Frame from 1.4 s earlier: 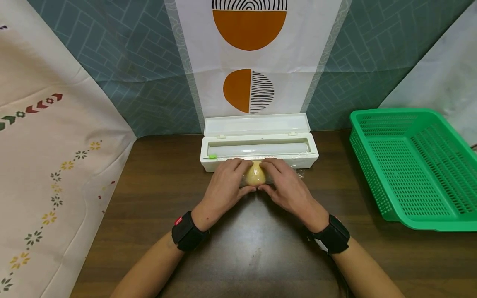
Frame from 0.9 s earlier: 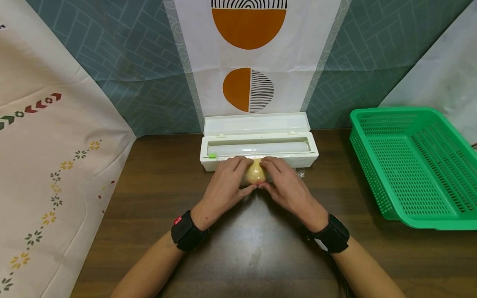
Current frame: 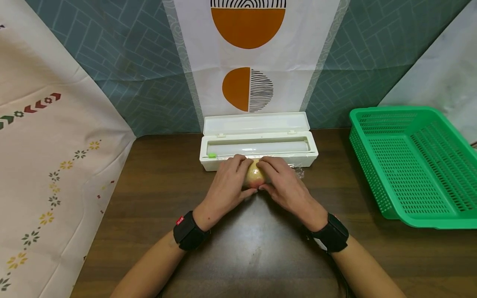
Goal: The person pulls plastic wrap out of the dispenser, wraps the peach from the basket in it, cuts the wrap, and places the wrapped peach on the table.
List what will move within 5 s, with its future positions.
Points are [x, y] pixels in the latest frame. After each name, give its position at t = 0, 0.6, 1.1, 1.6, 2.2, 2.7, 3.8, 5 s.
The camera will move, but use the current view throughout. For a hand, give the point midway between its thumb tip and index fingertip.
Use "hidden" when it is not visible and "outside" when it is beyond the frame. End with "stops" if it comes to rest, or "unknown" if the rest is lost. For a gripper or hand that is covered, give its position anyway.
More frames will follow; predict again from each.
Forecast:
clear plastic wrap sheet: [297, 173] [296, 173] [296, 174] [296, 173] [296, 173] [295, 173] [238, 180] [260, 178]
left hand: [252, 177] [252, 177] [253, 178] [253, 177] [251, 177] [251, 178] [215, 156] [209, 157]
right hand: [256, 176] [257, 177] [255, 177] [256, 177] [254, 177] [254, 178] [262, 166] [302, 151]

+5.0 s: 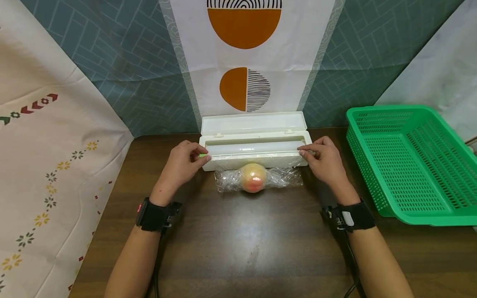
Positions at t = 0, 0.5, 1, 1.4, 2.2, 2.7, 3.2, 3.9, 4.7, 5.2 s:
green slide cutter: [203, 155] [204, 155] [206, 155] [214, 157] [214, 155] [222, 155] [228, 155] [237, 153] [249, 153] [256, 152]
left hand: [207, 157] [210, 158] [210, 158] [212, 155] [211, 159] [216, 158] [223, 157] [234, 156] [246, 155] [253, 154]

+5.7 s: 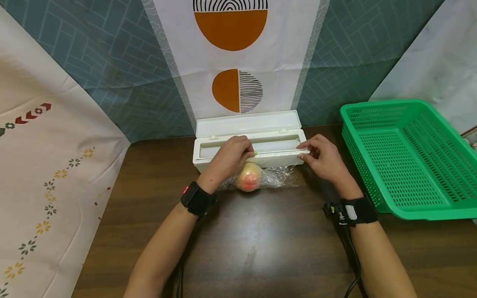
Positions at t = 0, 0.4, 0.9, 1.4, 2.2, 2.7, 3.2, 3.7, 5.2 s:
green slide cutter: [256, 153] [263, 153] [271, 152] [279, 151] [287, 150] [293, 150] [298, 150] [300, 150] [304, 148]
left hand: [252, 154] [260, 154] [267, 154] [275, 153] [283, 151] [290, 151] [293, 150] [291, 152] [293, 155]

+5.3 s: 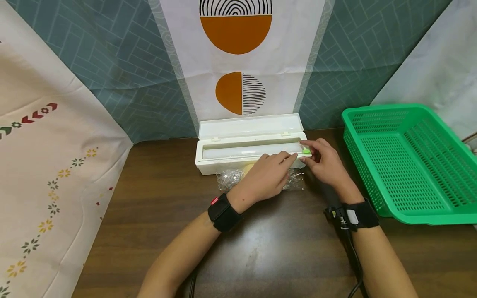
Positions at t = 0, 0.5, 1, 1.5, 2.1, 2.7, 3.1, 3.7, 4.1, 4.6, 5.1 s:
yellow-red peach: [247, 170] [258, 178] [257, 179] [266, 177] [270, 171] [272, 159] [265, 167] [250, 164] [254, 173] [271, 185] [276, 187]
clear plastic wrap sheet: [233, 178] [273, 179] [273, 181] [275, 179] [278, 176] [270, 162] [263, 167] [257, 183] [253, 200] [271, 206] [289, 194]
left hand: [291, 165] [260, 176] [255, 182] [261, 176] [261, 172] [262, 171] [260, 168] [245, 164] [243, 165] [260, 181] [264, 187]
right hand: [300, 151] [299, 151] [301, 152] [261, 176] [262, 171] [271, 160] [262, 171] [281, 157] [251, 186] [266, 185] [267, 183]

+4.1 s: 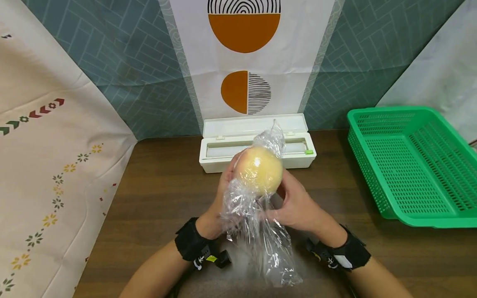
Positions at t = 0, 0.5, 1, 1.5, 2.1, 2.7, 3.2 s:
yellow-red peach: [259, 171] [276, 184] [282, 186] [284, 188] [284, 188] [274, 188] [270, 196]
clear plastic wrap sheet: [258, 199] [276, 204] [295, 193] [298, 193] [291, 186] [277, 190] [271, 193]
left hand: [249, 163] [266, 180] [270, 186] [273, 187] [276, 186] [263, 184] [259, 187]
right hand: [256, 185] [270, 184] [273, 182] [278, 186] [285, 176] [281, 168] [273, 184]

